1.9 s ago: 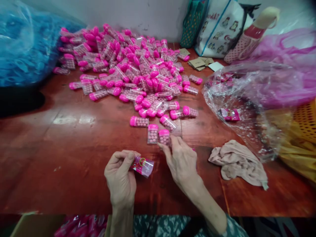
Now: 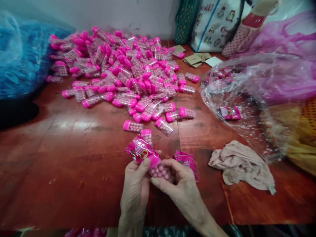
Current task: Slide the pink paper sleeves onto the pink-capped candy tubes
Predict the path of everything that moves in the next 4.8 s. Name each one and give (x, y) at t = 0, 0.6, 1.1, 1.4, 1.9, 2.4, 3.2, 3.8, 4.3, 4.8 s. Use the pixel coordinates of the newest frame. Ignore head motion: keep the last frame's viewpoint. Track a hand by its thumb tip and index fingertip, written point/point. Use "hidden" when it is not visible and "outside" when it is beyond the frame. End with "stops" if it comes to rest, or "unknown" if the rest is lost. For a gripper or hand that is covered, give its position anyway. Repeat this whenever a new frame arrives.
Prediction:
pink printed sleeve: (142, 151) (145, 152) (147, 154) (141, 155) (149, 159) (140, 159) (140, 161) (139, 164) (138, 165) (139, 163)
pink-capped candy tube: (159, 169) (158, 168) (155, 170) (152, 166) (155, 168) (148, 168) (147, 167) (146, 169) (143, 171) (144, 167)
left hand: (150, 157)/(154, 154) (151, 161)/(155, 158) (151, 160)/(154, 159) (135, 152)/(146, 151) (148, 157)/(154, 156) (137, 161)/(149, 156) (141, 164)/(153, 159) (138, 165)/(152, 162) (138, 161)/(150, 162) (137, 159)/(151, 157)
right hand: (152, 181)/(154, 170) (152, 178)/(155, 170) (149, 193)/(155, 163) (154, 179)/(152, 169) (160, 179)/(154, 175) (154, 179)/(148, 178) (150, 174)/(147, 183) (145, 180)/(145, 192) (144, 180)/(143, 191) (147, 176)/(144, 187)

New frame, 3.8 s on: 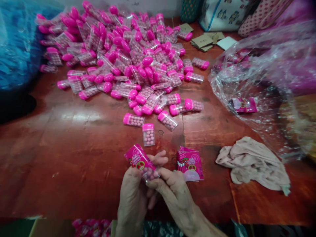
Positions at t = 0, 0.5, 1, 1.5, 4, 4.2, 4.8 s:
pink printed sleeve: (140, 162) (137, 164) (140, 161) (148, 159) (110, 192) (117, 189) hidden
pink-capped candy tube: (146, 169) (144, 171) (145, 167) (153, 163) (117, 197) (122, 195) hidden
left hand: (138, 163)/(153, 159) (138, 160)/(151, 159) (136, 157)/(152, 155) (157, 164)/(162, 158) (121, 195)/(131, 190) (121, 195)/(134, 197) unknown
right hand: (146, 180)/(146, 191) (145, 179)/(144, 189) (148, 175)/(145, 184) (160, 173)/(152, 169) (130, 216)/(123, 209) (125, 218)/(126, 209) (180, 187)/(174, 180)

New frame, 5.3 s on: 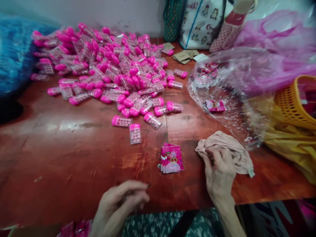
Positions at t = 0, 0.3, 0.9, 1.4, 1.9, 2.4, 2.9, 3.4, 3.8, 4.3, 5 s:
pink printed sleeve: (172, 159) (172, 159) (186, 155) (176, 157) (165, 156) (154, 153) (151, 156) (152, 157) (151, 159) (143, 163) (142, 161)
left hand: (143, 194)/(146, 190) (167, 162)/(168, 156) (167, 163)/(165, 158) (175, 154)/(180, 154) (166, 156)/(164, 155) (153, 151)/(150, 150) (146, 156)/(140, 154) (145, 156)/(142, 149) (146, 154)/(141, 151) (141, 155)/(138, 164) (146, 159)/(142, 162)
right hand: (203, 151)/(205, 152) (209, 152)/(205, 152) (193, 156)/(187, 148) (176, 163)/(175, 169) (168, 160)/(167, 177) (160, 157)/(159, 168) (158, 156)/(162, 173) (156, 156)/(153, 155) (158, 155)/(156, 166) (147, 163)/(147, 164) (152, 158)/(150, 163)

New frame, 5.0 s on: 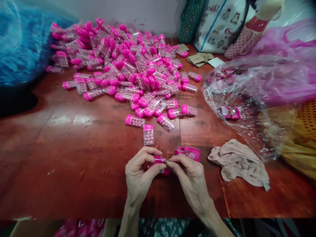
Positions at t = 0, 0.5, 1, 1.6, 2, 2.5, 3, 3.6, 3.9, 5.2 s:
pink printed sleeve: (159, 164) (155, 160) (126, 147) (134, 146) (134, 142) (133, 138) (140, 137) (138, 140) (147, 137) (153, 133)
pink-capped candy tube: (166, 122) (166, 122) (169, 125) (166, 150) (163, 151) (164, 156) (166, 158) (167, 155) (170, 154) (167, 150)
left hand: (163, 163)/(160, 166) (151, 155)/(153, 157) (115, 144)/(119, 139) (128, 144)/(130, 138) (139, 142)/(128, 132) (141, 144)/(147, 143) (145, 148)/(154, 142) (144, 154)/(159, 146) (158, 147)/(163, 142) (153, 141)/(163, 139)
right hand: (169, 162)/(167, 167) (178, 141)/(175, 149) (171, 131)/(172, 131) (164, 159)/(166, 154) (162, 160)/(165, 153) (163, 163)/(166, 156) (166, 163)/(167, 156) (163, 165)/(169, 153) (165, 162)/(172, 151) (165, 154)/(166, 151)

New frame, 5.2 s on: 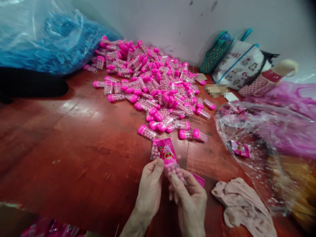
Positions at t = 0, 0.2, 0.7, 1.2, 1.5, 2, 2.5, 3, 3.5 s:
pink printed sleeve: (166, 151) (168, 152) (165, 155) (162, 157) (167, 156) (168, 156) (175, 160) (170, 161) (169, 162)
pink-capped candy tube: (174, 172) (175, 172) (170, 174) (165, 174) (168, 174) (171, 171) (178, 172) (173, 173) (173, 174)
right hand: (174, 176)/(174, 172) (173, 176)/(174, 173) (167, 177)/(169, 174) (162, 187)/(174, 164) (169, 185)/(178, 167) (171, 181)/(177, 165) (179, 182)/(186, 167) (177, 183)/(181, 169) (171, 186)/(178, 170)

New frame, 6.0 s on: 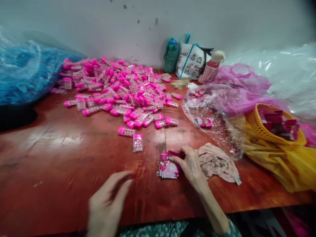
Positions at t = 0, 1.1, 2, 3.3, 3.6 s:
pink printed sleeve: (173, 158) (180, 156) (173, 157) (157, 161) (156, 165)
right hand: (171, 157)/(176, 158) (184, 149)/(179, 151) (175, 158)/(174, 164) (162, 173)/(161, 175) (153, 177)/(158, 174)

